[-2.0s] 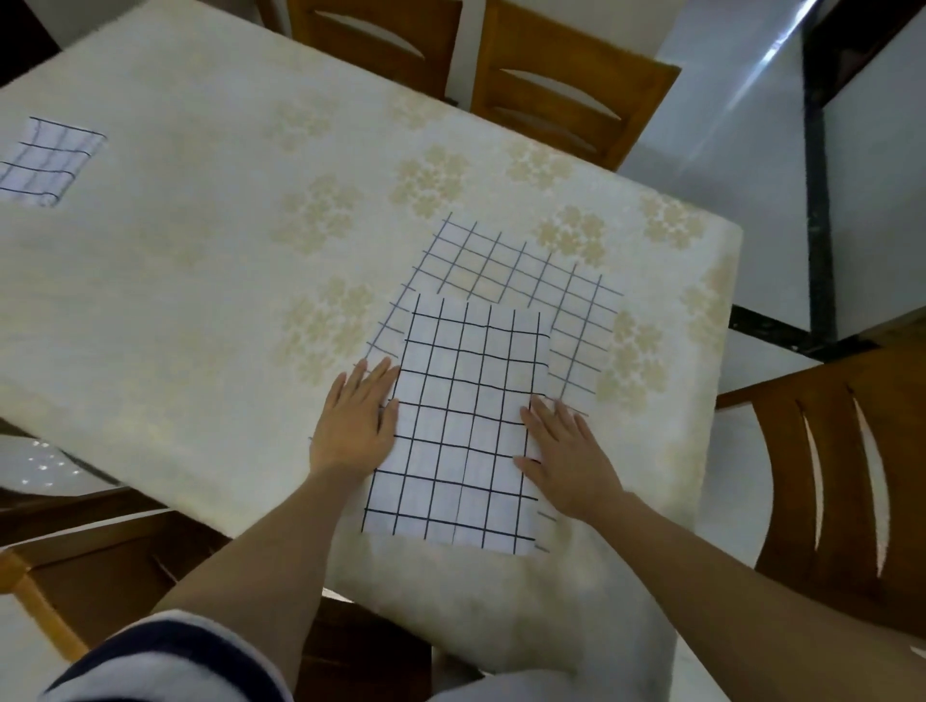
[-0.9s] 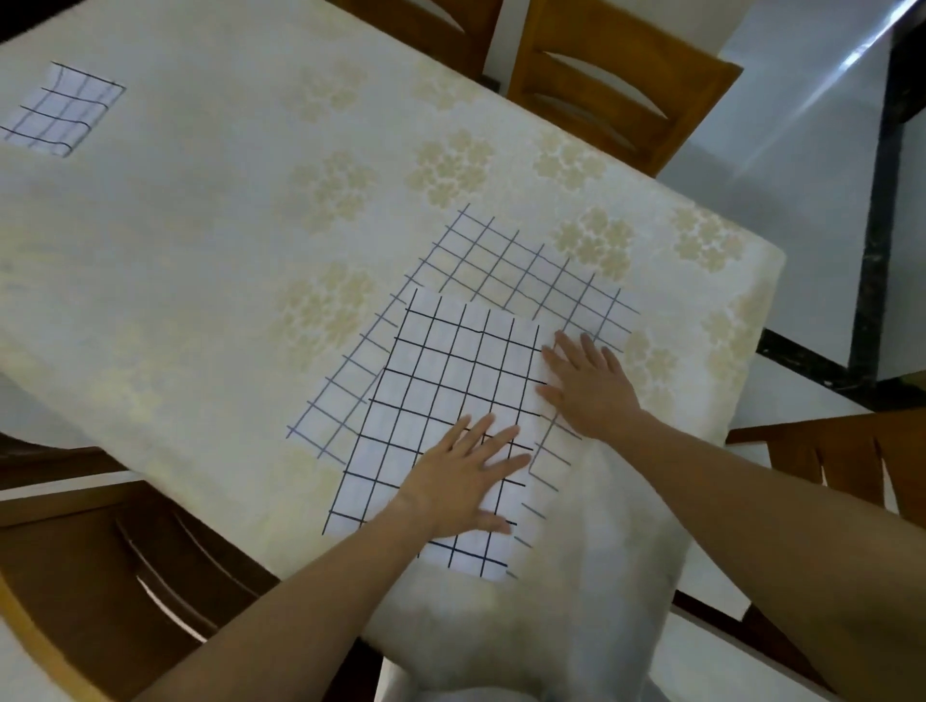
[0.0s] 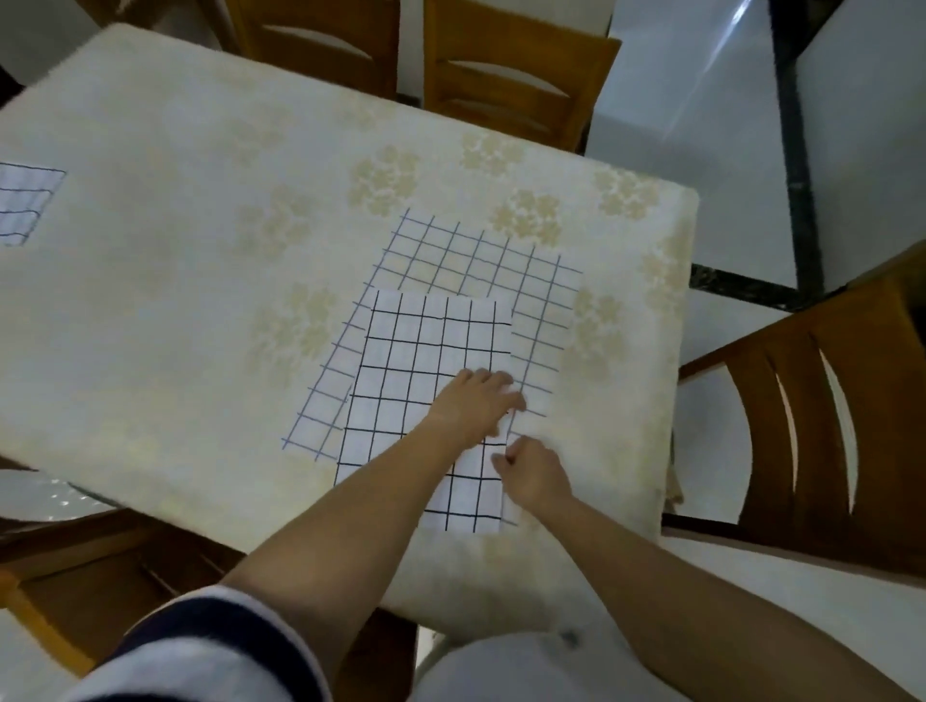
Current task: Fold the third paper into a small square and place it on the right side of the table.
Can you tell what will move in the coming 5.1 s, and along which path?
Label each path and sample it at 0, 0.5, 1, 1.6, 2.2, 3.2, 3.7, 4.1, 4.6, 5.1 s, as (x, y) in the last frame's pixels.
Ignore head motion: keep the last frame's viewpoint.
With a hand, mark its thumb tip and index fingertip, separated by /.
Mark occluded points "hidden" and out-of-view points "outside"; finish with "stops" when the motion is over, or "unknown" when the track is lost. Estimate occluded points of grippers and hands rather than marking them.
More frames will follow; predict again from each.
folded white sheet with black grid: (425, 401) (479, 444) (497, 436) (493, 426) (493, 426) (505, 431) (502, 432) (474, 437) (433, 438) (437, 433)
left hand: (494, 423)/(519, 399) (504, 382)/(505, 384) (443, 347)/(431, 356) (477, 401)/(466, 362) (488, 440)/(476, 398) (498, 486)/(488, 377) (501, 492)/(487, 374) (475, 423)/(444, 367) (368, 420)/(367, 401) (385, 436)/(367, 397)
right hand: (492, 453)/(504, 464) (553, 433)/(568, 437) (605, 378)/(616, 382) (495, 411)/(500, 372) (505, 450)/(521, 407) (598, 420)/(612, 447) (571, 407)/(578, 387) (499, 400)/(505, 359) (445, 453)/(452, 397) (447, 450)/(464, 393)

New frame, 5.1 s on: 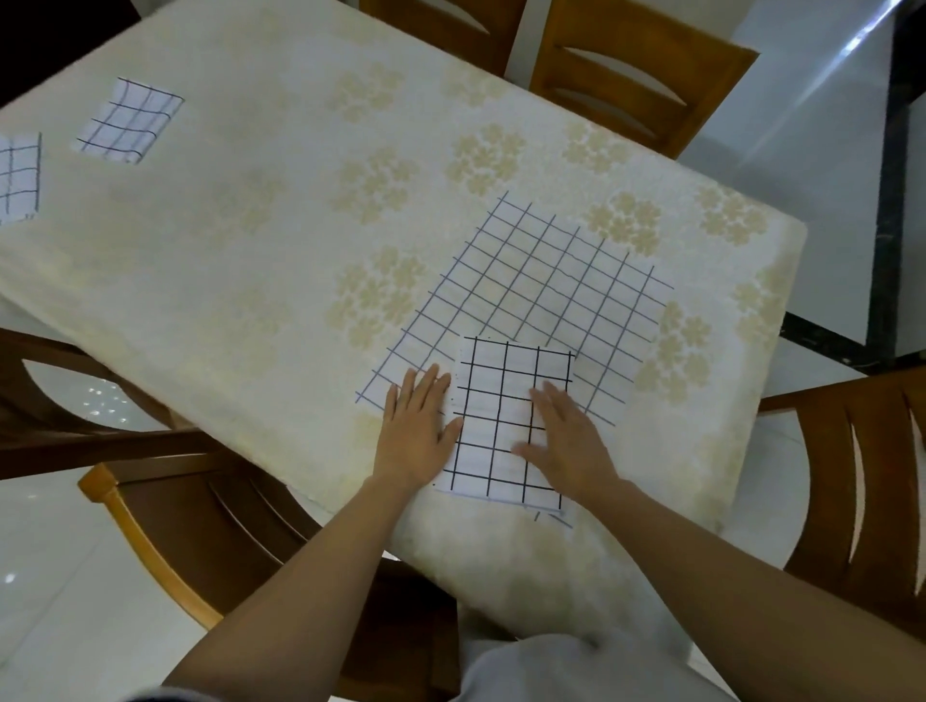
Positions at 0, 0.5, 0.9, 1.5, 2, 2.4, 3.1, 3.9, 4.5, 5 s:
folded white sheet with black grid: (506, 421) (522, 438) (558, 442) (583, 431) (583, 431) (583, 431) (583, 431) (589, 431) (541, 422) (539, 429)
left hand: (457, 414)/(444, 372) (560, 416)/(584, 402) (578, 371)/(564, 372) (567, 400)/(563, 362) (537, 404)/(516, 357) (566, 425)/(564, 381) (569, 470)/(566, 373) (564, 483)/(569, 370) (525, 414)/(512, 356) (532, 391)/(528, 349)
right hand: (515, 440)/(540, 387) (557, 439)/(570, 451) (615, 412)/(626, 427) (587, 401)/(595, 366) (620, 424)/(647, 390) (606, 429)/(626, 390) (611, 407)/(640, 407) (635, 432)/(650, 458) (552, 406)/(567, 429) (562, 429)/(582, 419)

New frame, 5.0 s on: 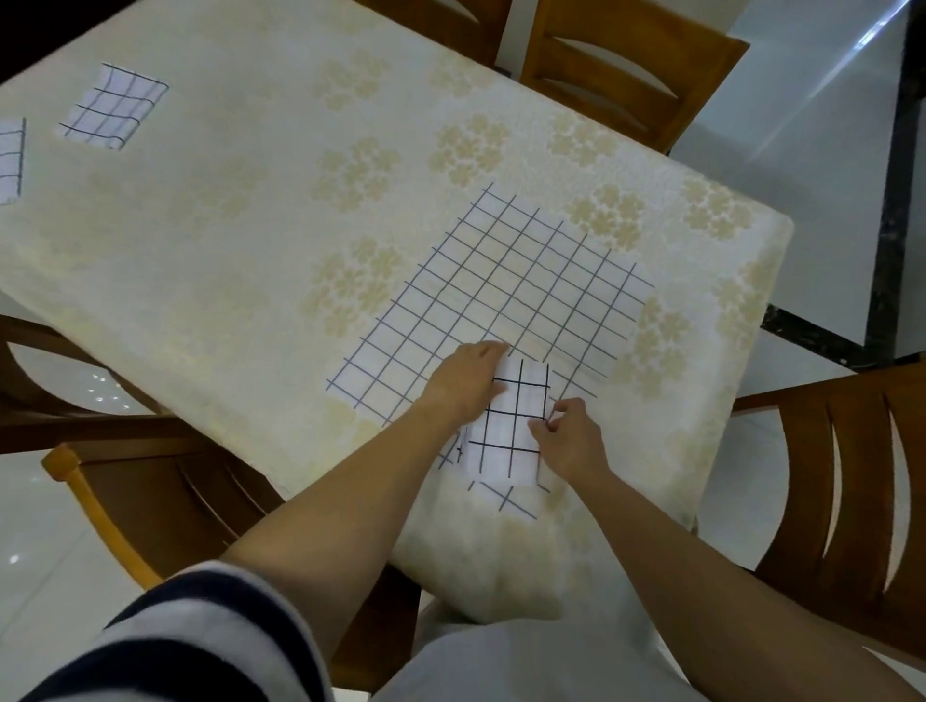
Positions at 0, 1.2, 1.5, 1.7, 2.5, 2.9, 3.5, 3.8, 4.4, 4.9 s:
folded white sheet with black grid: (509, 420) (520, 438) (522, 425) (517, 426) (523, 427) (523, 427) (531, 429) (539, 442) (503, 429) (410, 693)
left hand: (504, 382)/(502, 340) (543, 370)/(537, 371) (515, 351)/(507, 360) (495, 353)/(493, 363) (508, 417)/(500, 372) (504, 403)/(511, 359) (502, 417)/(499, 369) (520, 404)/(509, 398) (431, 388)/(437, 383) (265, 679)/(311, 665)
right hand: (533, 420)/(554, 411) (537, 380)/(545, 402) (556, 406)/(567, 429) (579, 421)/(583, 438) (543, 427)/(560, 386) (542, 412)/(555, 373) (548, 416)/(564, 400) (566, 436)/(580, 433) (558, 402)/(558, 404) (502, 600)/(487, 586)

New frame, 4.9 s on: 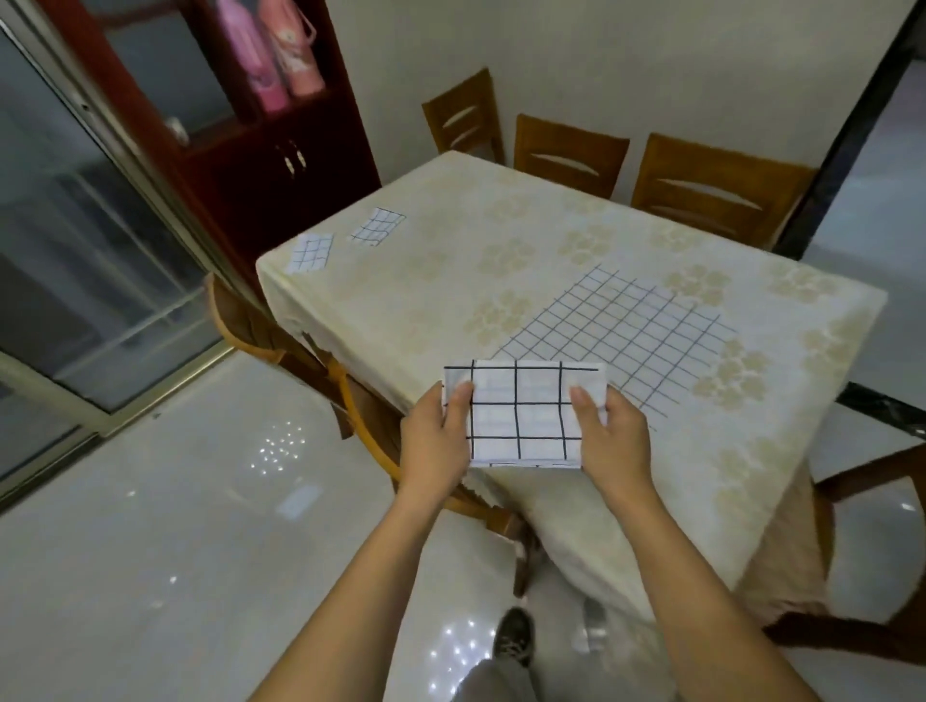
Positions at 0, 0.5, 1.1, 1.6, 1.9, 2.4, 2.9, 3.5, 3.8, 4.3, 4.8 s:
folded white sheet with black grid: (524, 414) (393, 443) (69, 419) (50, 344) (54, 276) (75, 234) (65, 188) (146, 125) (201, 120) (257, 101) (332, 80)
left hand: (463, 383)/(477, 403) (319, 415)/(349, 413) (22, 428)/(45, 434) (1, 349)/(26, 354) (16, 281)/(36, 289) (47, 236)/(61, 239) (46, 189)/(52, 190) (132, 127)/(141, 131) (192, 119)/(201, 123) (257, 99)/(263, 101) (328, 76)/(332, 80)
right hand: (575, 389)/(568, 390) (456, 411)/(443, 422) (122, 399)/(120, 396) (87, 326)/(93, 325) (89, 256)/(85, 263) (98, 223)/(97, 229) (89, 183)/(89, 189) (162, 120)/(163, 125) (211, 117)/(212, 120) (258, 98)/(261, 102) (337, 81)/(337, 86)

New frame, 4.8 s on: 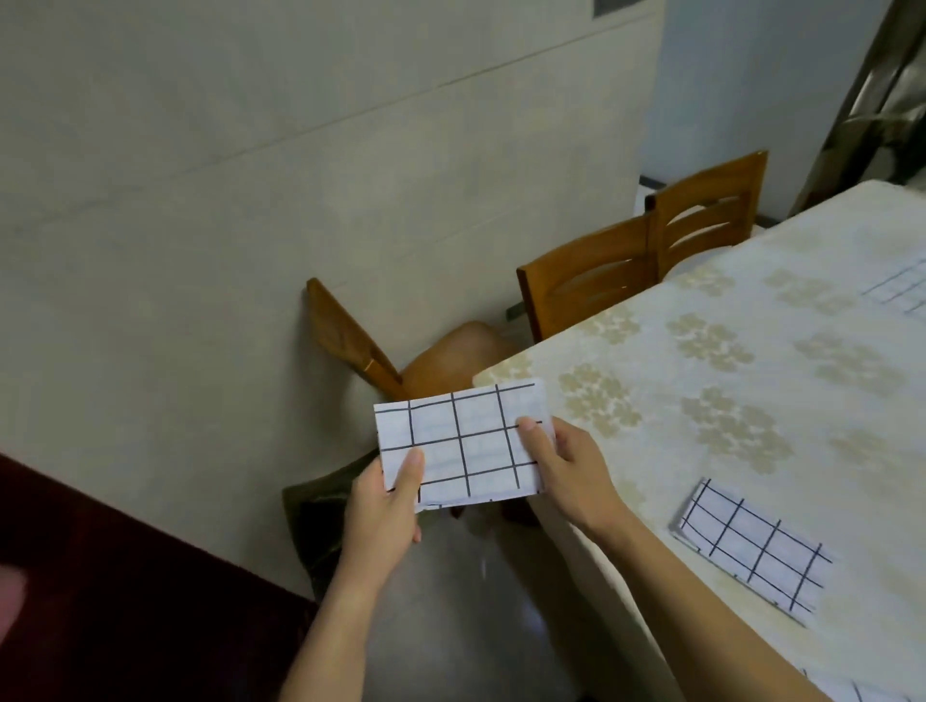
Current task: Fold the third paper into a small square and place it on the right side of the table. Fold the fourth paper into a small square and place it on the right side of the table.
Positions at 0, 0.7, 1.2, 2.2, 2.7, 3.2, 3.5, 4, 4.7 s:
folded white sheet with black grid: (464, 443) (523, 334) (596, 373) (638, 440) stops
left hand: (417, 452)/(429, 450) (491, 321)/(500, 322) (567, 343)/(563, 347) (617, 405)/(631, 399) (626, 445)/(678, 434) (723, 456)/(732, 457) outside unknown
right hand: (525, 421)/(503, 436) (566, 332)/(549, 343) (629, 393)/(628, 423) (642, 479)/(644, 490) (630, 444)/(673, 466) (746, 512)/(750, 516) outside unknown

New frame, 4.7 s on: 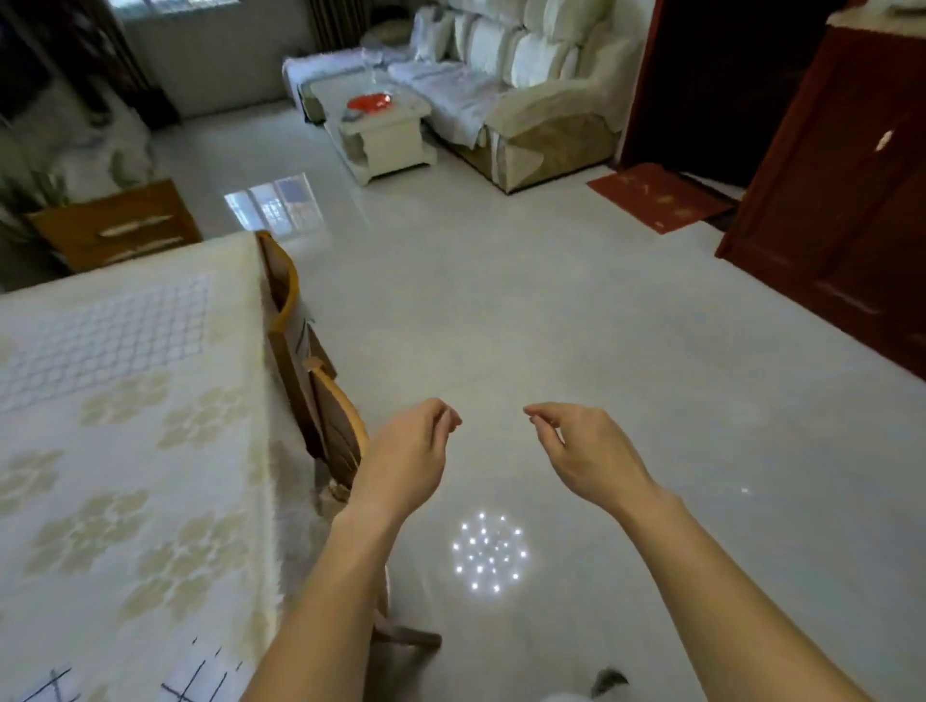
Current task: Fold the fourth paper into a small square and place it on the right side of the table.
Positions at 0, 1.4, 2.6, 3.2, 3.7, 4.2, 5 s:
large white sheet with blue grid: (104, 342) (104, 342) (104, 342) (118, 336) (122, 331) (130, 330) (144, 321)
left hand: (447, 413)/(458, 420) (301, 208)/(306, 217) (180, 275)/(159, 287) (174, 322)/(136, 346) (150, 324)/(116, 342) (145, 324)/(115, 344) (156, 328)/(131, 342)
right hand: (540, 423)/(527, 414) (326, 203)/(320, 213) (193, 223)/(182, 229) (169, 309)/(125, 311) (178, 298)/(116, 314) (145, 301)/(104, 305) (133, 303)/(94, 310)

